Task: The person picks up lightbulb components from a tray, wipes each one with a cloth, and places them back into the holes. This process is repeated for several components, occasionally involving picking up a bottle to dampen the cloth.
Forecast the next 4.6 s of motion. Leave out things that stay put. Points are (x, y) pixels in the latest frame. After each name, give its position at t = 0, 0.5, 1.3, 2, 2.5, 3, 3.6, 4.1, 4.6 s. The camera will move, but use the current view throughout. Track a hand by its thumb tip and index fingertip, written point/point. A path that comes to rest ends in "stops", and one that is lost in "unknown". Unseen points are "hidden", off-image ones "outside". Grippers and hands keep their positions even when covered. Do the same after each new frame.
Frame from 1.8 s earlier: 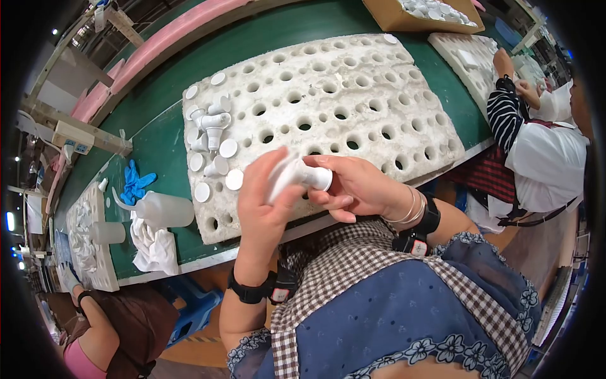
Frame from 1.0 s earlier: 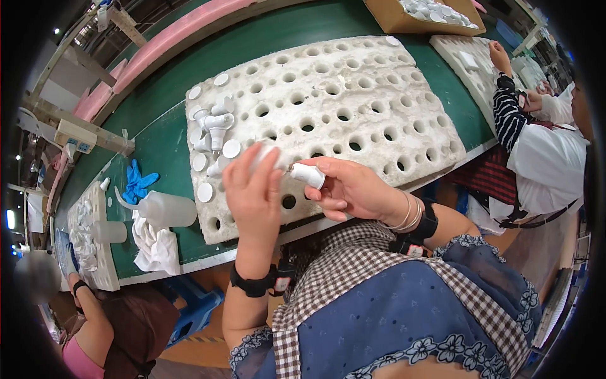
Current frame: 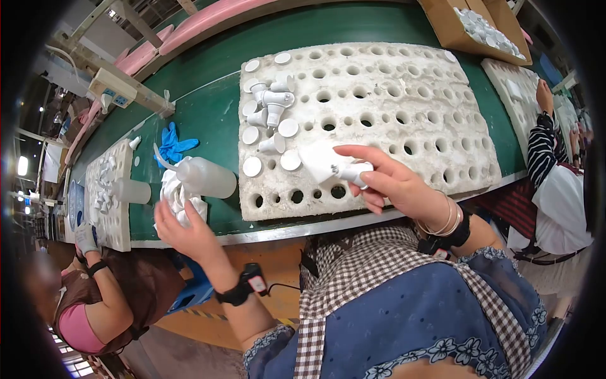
white sponge block: (320, 159) (320, 159) (320, 159) (338, 160) (342, 157) (343, 158) (334, 158) (327, 158) (347, 157)
white cloth: (180, 201) (189, 230) (173, 205) stops
white lightbulb: (355, 172) (261, 217) (462, 27) hidden hidden hidden hidden hidden hidden
white lightbulb: (282, 85) (282, 85) (282, 85) (282, 85) (290, 82) (325, 84) (347, 115) (366, 146) (357, 165)
left hand: (189, 202)/(178, 198) (216, 249)/(191, 235) (141, 226)/(130, 220) (342, 183)/(347, 159) (347, 178)/(352, 153) (343, 179)/(348, 156) (343, 177)/(348, 154) (339, 176)/(337, 152) (363, 176)/(369, 155)
right hand: (362, 176)/(338, 153) (268, 219)/(252, 198) (467, 24)/(454, 25) (370, 92)/(362, 90) (300, 85)/(290, 69) (326, 90)/(323, 80) (391, 156)/(379, 130) (373, 155)/(365, 125) (367, 174)/(365, 160)

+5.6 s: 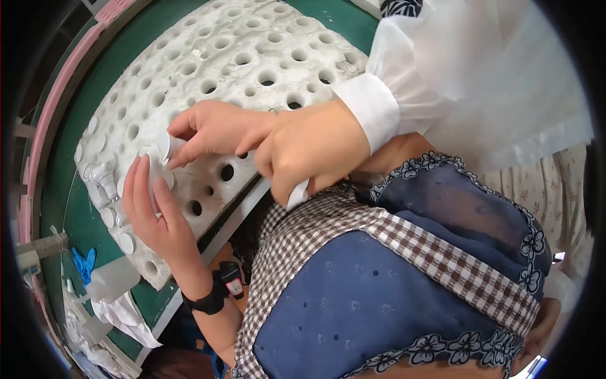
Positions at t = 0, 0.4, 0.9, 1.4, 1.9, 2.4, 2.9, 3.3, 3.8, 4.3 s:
white sponge block: (154, 180) (148, 155) (136, 148) (135, 148) (133, 148) (149, 179) (137, 170) (151, 174) (128, 195) hidden
white lightbulb: (169, 146) (150, 153) (152, 153) (155, 150) (157, 146) (164, 162) (171, 161) (167, 159) (162, 156) (172, 192)
left hand: (156, 180)/(145, 158) (144, 162)/(140, 149) (126, 149)/(128, 138) (124, 154)/(128, 142) (124, 156)/(127, 143) (153, 178)/(141, 163) (162, 181)/(153, 161) (165, 187)/(146, 168) (151, 204)/(123, 192) (168, 213)/(140, 202)
right hand: (190, 193)/(182, 184) (185, 169)/(175, 164) (166, 156)/(168, 153) (169, 156)/(163, 149) (168, 157)/(160, 148) (179, 168)/(164, 161) (184, 172)/(169, 163) (184, 175)/(171, 167) (178, 143)/(165, 134) (192, 180)/(144, 140)

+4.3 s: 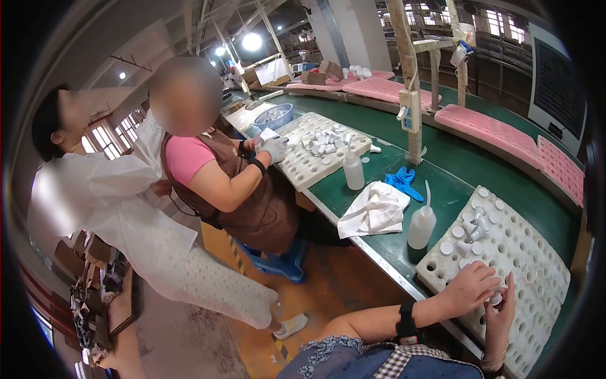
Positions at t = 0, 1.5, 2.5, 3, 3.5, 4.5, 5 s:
white sponge block: hidden (498, 281) (502, 291) (489, 290) (477, 260) (478, 277) (492, 281)
white lightbulb: (494, 298) (499, 297) (496, 300) (495, 302) (502, 295) (509, 304) (500, 302)
left hand: (486, 296)/(496, 281) (493, 291)/(500, 274) (495, 300)/(507, 286) (495, 296)/(499, 284) (483, 269)/(490, 257) (489, 280)/(495, 271) (459, 262)/(465, 251)
right hand: (488, 303)/(511, 272) (503, 298)/(500, 286) (500, 303)/(500, 288) (501, 300)/(499, 286) (510, 295)/(502, 283) (514, 302)/(504, 292) (510, 297)/(496, 286)

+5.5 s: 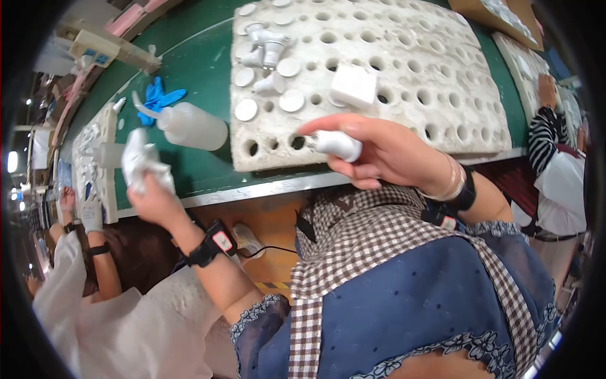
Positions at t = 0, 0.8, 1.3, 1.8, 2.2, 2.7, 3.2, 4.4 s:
white sponge block: (354, 85) (354, 85) (354, 85) (354, 85) (354, 85) (339, 83) (350, 59) (342, 81)
white cloth: (145, 166) (225, 177) (166, 157) (162, 170) stops
white lightbulb: (336, 145) (278, 178) (342, 139) hidden hidden hidden hidden hidden
white lightbulb: (274, 39) (274, 39) (274, 39) (274, 39) (274, 39) (263, 40) (391, 33) (374, 109)
left hand: (150, 172)/(141, 173) (194, 168)/(189, 148) (143, 192)/(131, 186) (196, 193)/(195, 182) (369, 125)/(367, 91) (360, 128)/(355, 101) (355, 86)/(345, 67) (364, 90)/(369, 71)
right hand: (341, 125)/(302, 136) (285, 166)/(259, 160) (356, 137)/(320, 124) unknown

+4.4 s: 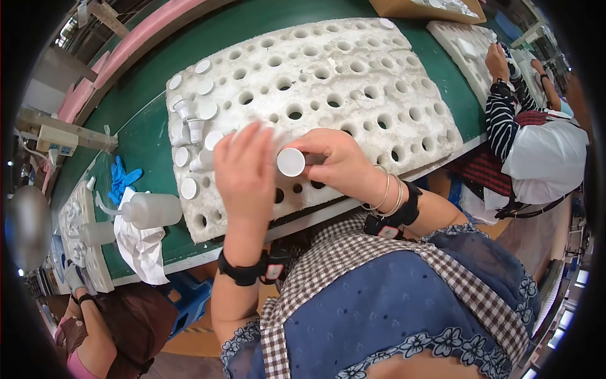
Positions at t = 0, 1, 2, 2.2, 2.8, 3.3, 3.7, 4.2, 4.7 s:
white sponge block: (260, 142) (268, 155) (278, 147) (272, 154) (272, 151) (266, 157) (270, 144) (258, 149) (223, 162)
white lightbulb: (293, 162) (292, 159) (307, 155) (311, 161) (309, 166) (301, 161) (303, 158) (303, 155) (282, 150)
left hand: (273, 152)/(272, 134) (270, 169)/(265, 145) (286, 166)/(286, 144) (274, 166)/(269, 144) (280, 168)/(279, 145) (272, 157)/(263, 138) (274, 161)/(273, 138) (266, 169)/(267, 143) (240, 176)/(228, 148)
right hand: (299, 169)/(287, 152) (292, 173)/(280, 146) (307, 173)/(301, 118) (310, 174)/(301, 117) (320, 148)/(292, 139) (305, 167)/(290, 135) (315, 148)/(289, 139) (315, 138)/(282, 147) (290, 134)/(268, 156)

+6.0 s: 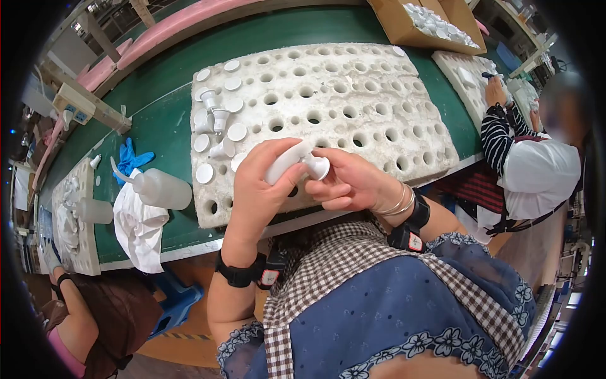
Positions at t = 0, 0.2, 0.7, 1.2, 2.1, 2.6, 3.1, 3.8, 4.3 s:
white sponge block: (287, 162) (276, 154) (285, 137) (288, 134) (296, 140) (296, 140) (296, 140) (296, 140) (304, 143)
white cloth: (140, 227) (140, 227) (140, 227) (140, 227) (142, 237) (237, 185) (156, 221) stops
white lightbulb: (316, 166) (308, 155) (317, 157) (323, 151) (269, 172) (272, 195) (335, 135) hidden hidden
left hand: (298, 164)/(294, 143) (295, 155)/(289, 141) (295, 153)/(300, 137) (291, 151)/(292, 130) (135, 245)/(128, 246) (232, 181)/(231, 161) (136, 230)/(122, 226) (244, 209)/(239, 197) (305, 166)/(299, 143)
right hand: (315, 152)/(294, 168) (312, 164)/(295, 145) (321, 156)/(303, 148) (336, 150)/(308, 134) (276, 183)/(258, 148) (279, 187)/(256, 167) (353, 126)/(324, 111) (380, 27)/(366, 28) (247, 104)/(232, 97)

